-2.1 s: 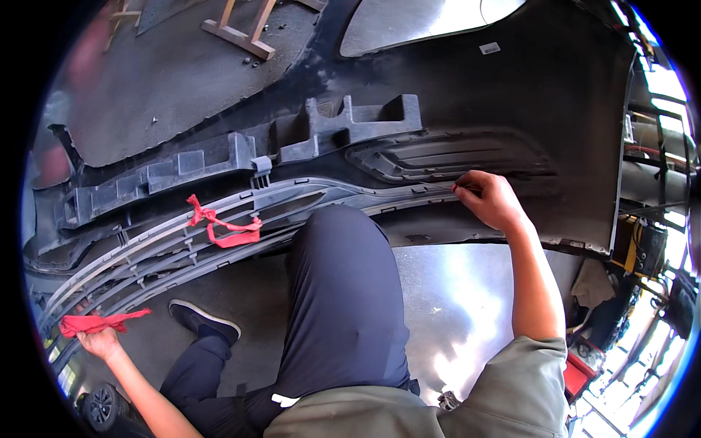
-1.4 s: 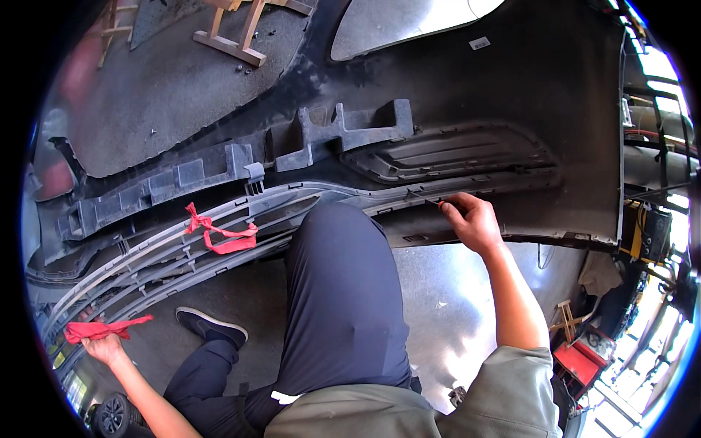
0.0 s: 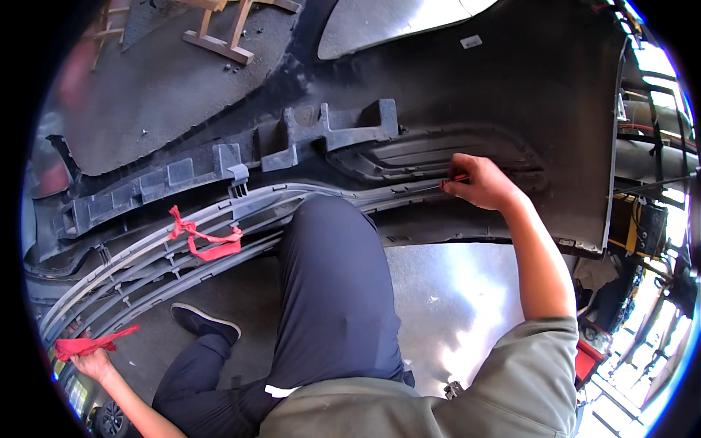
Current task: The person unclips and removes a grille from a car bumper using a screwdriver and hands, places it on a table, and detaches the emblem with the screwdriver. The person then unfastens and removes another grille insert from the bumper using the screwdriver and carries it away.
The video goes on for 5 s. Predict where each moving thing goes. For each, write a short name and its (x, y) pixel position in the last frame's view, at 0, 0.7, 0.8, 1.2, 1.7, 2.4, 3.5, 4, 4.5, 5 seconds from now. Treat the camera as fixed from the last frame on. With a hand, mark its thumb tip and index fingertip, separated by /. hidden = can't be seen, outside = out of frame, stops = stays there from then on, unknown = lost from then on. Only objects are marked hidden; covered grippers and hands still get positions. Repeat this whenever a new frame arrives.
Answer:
long gray slatted grille with red ribbons: (148, 268) (150, 269) (153, 267) (148, 268) (148, 267) (148, 248) (129, 292) (142, 288) (147, 275) (167, 259)
black car bumper cover: (268, 164) (270, 165) (273, 166) (267, 162) (268, 163) (276, 146) (182, 178) (191, 177) (229, 166) (305, 162)
screwdriver with orange and black handle: (452, 178) (442, 181) (440, 182) (430, 178) (439, 176) (458, 189) (121, 259) (129, 245) (129, 237) (470, 213)
left hand: (68, 341)/(66, 327) (67, 343)/(68, 326) (67, 342)/(68, 325) (65, 343)/(66, 327) (64, 342)/(66, 326) (63, 330)/(59, 319) (93, 344)/(87, 324) (130, 334)/(135, 317) (187, 260)/(197, 240) (164, 274)/(171, 260)
right hand: (447, 188)/(457, 180) (440, 192)/(439, 180) (439, 191)/(438, 179) (435, 188)/(432, 178) (437, 187)/(438, 175) (451, 192)/(461, 197) (131, 273)/(131, 247) (133, 264)/(137, 250) (136, 256)/(136, 240) (481, 221)/(485, 211)

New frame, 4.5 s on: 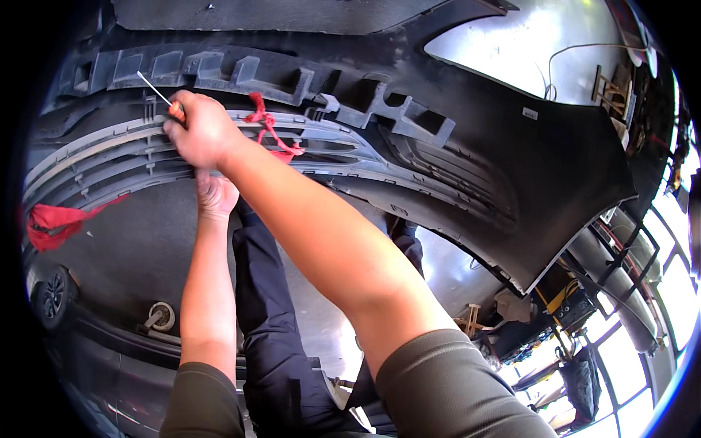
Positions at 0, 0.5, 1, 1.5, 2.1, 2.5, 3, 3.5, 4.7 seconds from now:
long gray slatted grille with red ribbons: (159, 151) (175, 139) (177, 145) (175, 140) (179, 132) (176, 129) (176, 133) (173, 142) (171, 128)
black car bumper cover: (301, 90) (342, 114) (348, 114) (344, 115) (349, 117) (350, 117) (354, 117) (356, 119) (364, 116)
screwdriver with orange and black handle: (170, 104) (451, 225) (465, 223) (459, 220) (456, 226) (458, 223) (464, 218) (473, 221) (458, 228)
left hand: (202, 151)/(219, 135) (165, 154)/(177, 142) (165, 155)/(177, 144) (161, 152)/(174, 139) (162, 146)/(176, 132) (158, 145)/(172, 131) (152, 152)/(166, 137) (149, 167)/(167, 144) (145, 144)/(160, 129)
right hand: (168, 128)/(174, 111) (456, 234)/(461, 229) (469, 228)/(470, 230) (463, 225)/(463, 227) (457, 234)/(461, 232) (461, 231)/(465, 227) (468, 225)/(472, 221) (476, 228)/(479, 224) (459, 233)/(463, 232)

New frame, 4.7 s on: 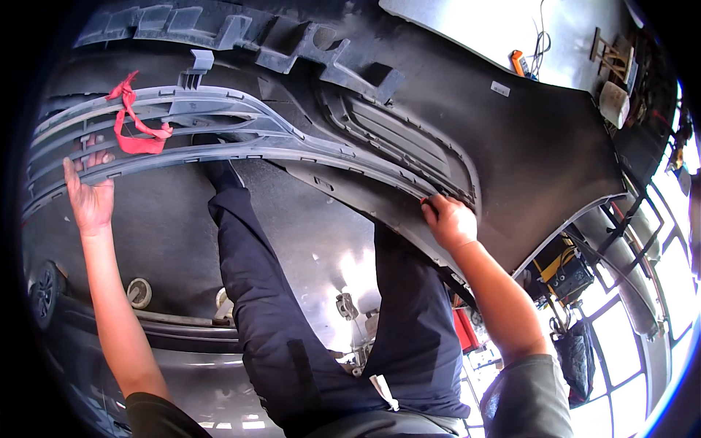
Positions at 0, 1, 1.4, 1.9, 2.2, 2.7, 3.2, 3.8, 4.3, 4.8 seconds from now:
long gray slatted grille with red ribbons: (90, 136) (106, 119) (103, 119) (99, 120) (97, 124) (92, 125) (94, 121) (86, 75) hidden (86, 66)
black car bumper cover: (301, 68) (324, 87) (322, 86) (320, 85) (317, 84) (315, 76) (326, 77) (285, 28) (251, 12) (347, 75)
screwdriver with orange and black handle: (425, 200) (475, 239) (468, 218) (470, 215) (469, 218) (467, 227) (497, 220) (479, 217) (466, 220) (489, 213)
left hand: (68, 162)/(82, 140) (70, 145)/(85, 123) unknown
right hand: (425, 208)/(432, 206) (480, 249)/(486, 241) (477, 233)/(476, 222) (480, 228)/(475, 221) (473, 229)/(471, 221) (471, 237)/(476, 228) (499, 226)/(502, 221) (481, 226)/(481, 222) (469, 226)/(468, 223) (491, 221)/(490, 213)

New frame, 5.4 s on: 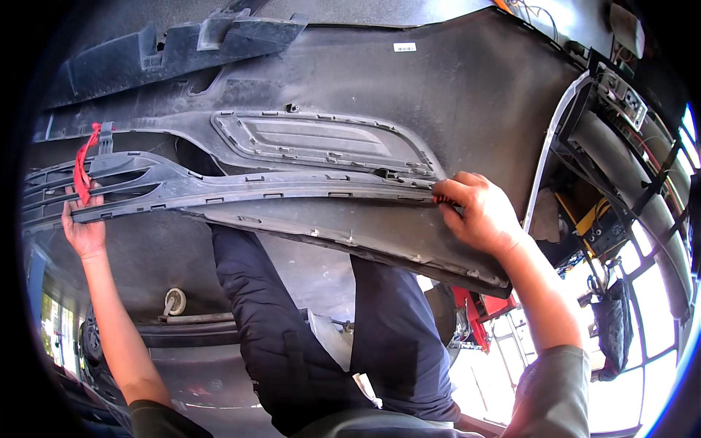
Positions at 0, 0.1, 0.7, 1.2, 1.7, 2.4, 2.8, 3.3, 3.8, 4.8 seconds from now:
long gray slatted grille with red ribbons: (66, 195) (66, 195) (65, 193) (62, 197) (50, 186) (44, 200) (46, 202) stops
screwdriver with orange and black handle: (437, 199) (438, 196) (434, 189) (430, 189) (430, 198) (428, 209) (437, 195) (446, 189) (425, 194) (453, 194)
left hand: (68, 199)/(76, 181) (67, 201)/(75, 183) (65, 195)/(72, 177) (62, 202)/(70, 183) (44, 193)/(51, 177) unknown
right hand: (451, 209)/(444, 195) (452, 206)/(444, 192) (447, 196)/(447, 188) (442, 197)/(439, 191) (437, 205)/(436, 198) (436, 217)/(435, 209) (445, 203)/(441, 192) (455, 196)/(451, 183) (434, 204)/(432, 192) (459, 199)/(459, 189)

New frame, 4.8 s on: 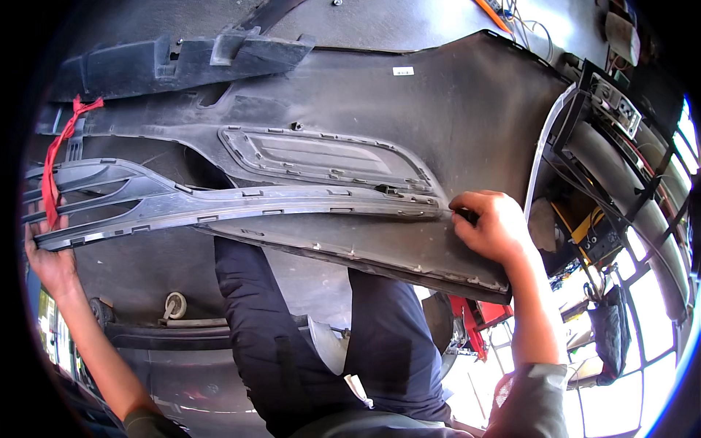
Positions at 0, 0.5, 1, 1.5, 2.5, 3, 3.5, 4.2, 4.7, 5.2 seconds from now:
long gray slatted grille with red ribbons: (50, 206) (61, 202) (56, 202) (54, 202) (55, 202) (55, 205) (54, 201) (48, 188) (48, 195) (39, 206)
black car bumper cover: (259, 113) (259, 113) (259, 113) (259, 113) (259, 113) (259, 113) (259, 113) (259, 113) (259, 113) (375, 124)
screwdriver with orange and black handle: (455, 211) (463, 219) (451, 224) (446, 221) (444, 217) (440, 216) (443, 214) (440, 222) (469, 185) (435, 195)
right hand: (460, 217)/(460, 206) (468, 225)/(469, 216) (457, 234)/(459, 223) (455, 231)/(455, 220) (446, 225)/(451, 218) (443, 222)/(448, 219) (445, 220)/(447, 212) (448, 230)/(442, 222) (477, 206)/(471, 184) (438, 208)/(441, 196)

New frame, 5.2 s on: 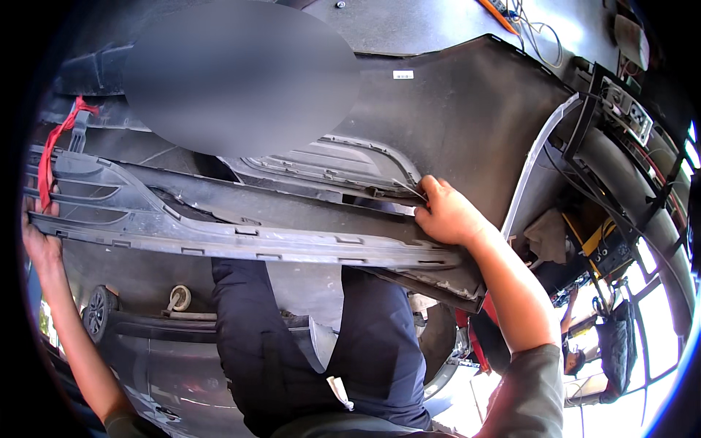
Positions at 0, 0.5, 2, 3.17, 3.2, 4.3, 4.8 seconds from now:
black car bumper cover: (361, 127) (186, 114) (47, 172) hidden hidden hidden hidden
screwdriver with orange and black handle: (419, 196) (435, 165) (68, 289) hidden hidden hidden hidden
right hand: (421, 208)/(425, 197) (423, 173)/(427, 179) (87, 309)/(92, 297) unknown

